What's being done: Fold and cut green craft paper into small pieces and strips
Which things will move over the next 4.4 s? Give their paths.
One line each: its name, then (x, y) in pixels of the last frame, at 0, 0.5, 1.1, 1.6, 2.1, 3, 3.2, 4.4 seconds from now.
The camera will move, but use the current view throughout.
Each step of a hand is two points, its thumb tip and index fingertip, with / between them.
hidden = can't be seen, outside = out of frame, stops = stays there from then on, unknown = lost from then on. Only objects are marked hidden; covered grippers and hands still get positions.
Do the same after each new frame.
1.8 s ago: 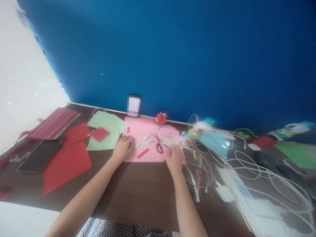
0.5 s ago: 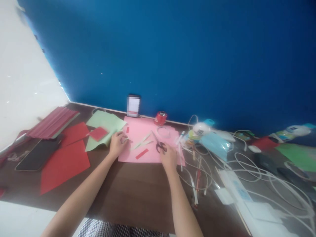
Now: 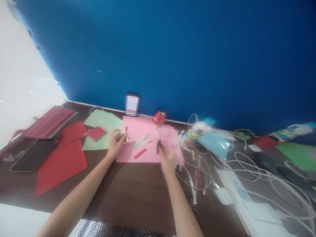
dark-handled scissors: (160, 143) (141, 152) (142, 151) (141, 151) (141, 151) (141, 151) (142, 151) (164, 143)
short green paper strip: (123, 134) (130, 137) stops
left hand: (126, 136)/(123, 132) (132, 141)/(132, 135) (133, 142)/(134, 136) stops
right hand: (160, 147)/(163, 139) (143, 158)/(143, 147) (144, 157)/(144, 146) (144, 157)/(143, 147) (143, 157)/(144, 147) (144, 157)/(144, 147) (144, 157)/(143, 147) (163, 146)/(165, 143)

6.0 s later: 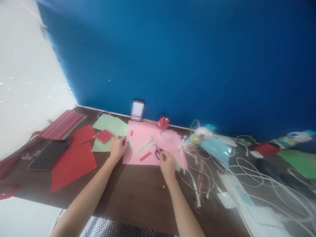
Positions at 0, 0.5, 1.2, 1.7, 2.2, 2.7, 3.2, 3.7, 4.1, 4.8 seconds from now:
thin roll of white tape: (167, 136) (167, 136) (166, 135) (144, 146) (145, 147) (145, 147) (144, 146) (142, 146) (141, 144) (141, 142)
left hand: (127, 141)/(127, 140) (125, 141)/(127, 140) (126, 142)/(129, 140) (139, 149)/(142, 141) (140, 151)/(144, 147) (140, 151)/(144, 148) (139, 151)/(143, 147) (140, 151)/(144, 147) (141, 151)/(143, 144) (144, 153)/(145, 151)
right hand: (162, 153)/(160, 153) (164, 152)/(162, 152) (168, 141)/(167, 140) (151, 152)/(148, 147) (150, 154)/(148, 149) (150, 153)/(148, 149) (150, 153)/(148, 148) (153, 150)/(152, 147) (152, 151)/(150, 149) (153, 150)/(150, 150)

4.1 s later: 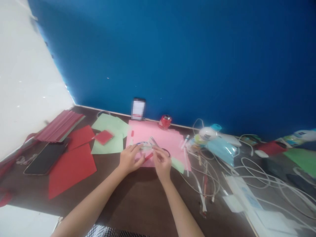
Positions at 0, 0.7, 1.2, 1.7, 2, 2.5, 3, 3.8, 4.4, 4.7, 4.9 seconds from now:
left hand: (143, 153)/(144, 146) (146, 155)/(147, 153) (145, 154)/(144, 152) (145, 154)/(144, 152) (145, 154)/(145, 152) (145, 153)/(145, 151) (144, 153)/(145, 152) (144, 153)/(144, 151) (143, 154)/(147, 152) (145, 156)/(143, 145) (146, 157)/(147, 156)
right hand: (155, 153)/(153, 151) (155, 152)/(153, 152) (152, 152)/(149, 154) (152, 154)/(152, 152) (154, 153)/(153, 153) (153, 153)/(152, 152) (152, 153)/(152, 153) (164, 150)/(160, 155) (154, 153)/(155, 151) (154, 155)/(153, 152) (153, 157)/(150, 153)

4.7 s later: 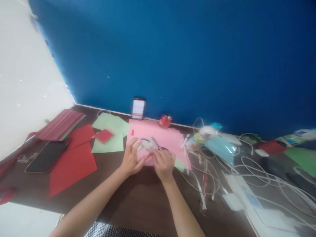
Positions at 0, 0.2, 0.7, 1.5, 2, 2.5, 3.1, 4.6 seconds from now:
thin roll of white tape: (146, 145) (146, 145) (144, 144) (167, 144) (163, 149) (155, 152) (153, 152) (151, 151)
left hand: (145, 155)/(143, 144) (146, 156)/(148, 154) (144, 154)/(147, 151) (138, 147)/(140, 146) (141, 145)/(141, 142) (143, 148)/(141, 144) (145, 150)/(142, 146) (142, 151)/(143, 151)
right hand: (155, 153)/(153, 151) (153, 155)/(150, 152) (155, 152)/(155, 148) (169, 147)/(165, 148) (162, 151)/(161, 145) (153, 154)/(149, 151) (152, 154)/(149, 153) (150, 155)/(146, 148)

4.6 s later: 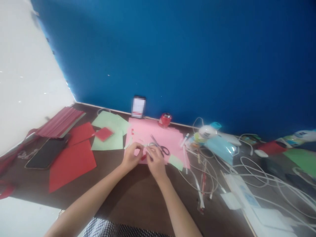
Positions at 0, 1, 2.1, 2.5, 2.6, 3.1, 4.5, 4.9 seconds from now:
thin roll of white tape: (150, 149) (150, 148) (153, 149) (154, 150) (154, 150) (154, 154) (158, 153) (159, 153)
left hand: (141, 150)/(142, 150) (144, 148)/(147, 147) (131, 136)/(134, 136) (131, 136)/(134, 136) (131, 136)/(134, 136) (133, 138)/(136, 137) (134, 142)/(137, 140) (134, 142)/(137, 141)
right hand: (149, 153)/(145, 147) (148, 153)/(146, 144) (150, 155)/(145, 149) (152, 154)/(148, 148) (152, 153)/(148, 149) (153, 153)/(150, 147) (156, 152)/(154, 145) (156, 151)/(155, 145)

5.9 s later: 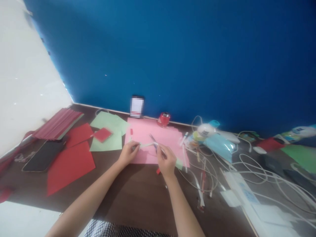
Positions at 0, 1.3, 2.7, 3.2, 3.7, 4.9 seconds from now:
left hand: (139, 146)/(141, 146) (141, 148)/(141, 151) (142, 148)/(147, 147) (135, 140)/(138, 139) (133, 139)/(136, 136) (137, 143)/(135, 141)
right hand: (159, 149)/(157, 144) (164, 146)/(163, 143) (162, 150)/(161, 144) (153, 154)/(150, 148) (146, 154)/(146, 149) (144, 153)/(143, 156)

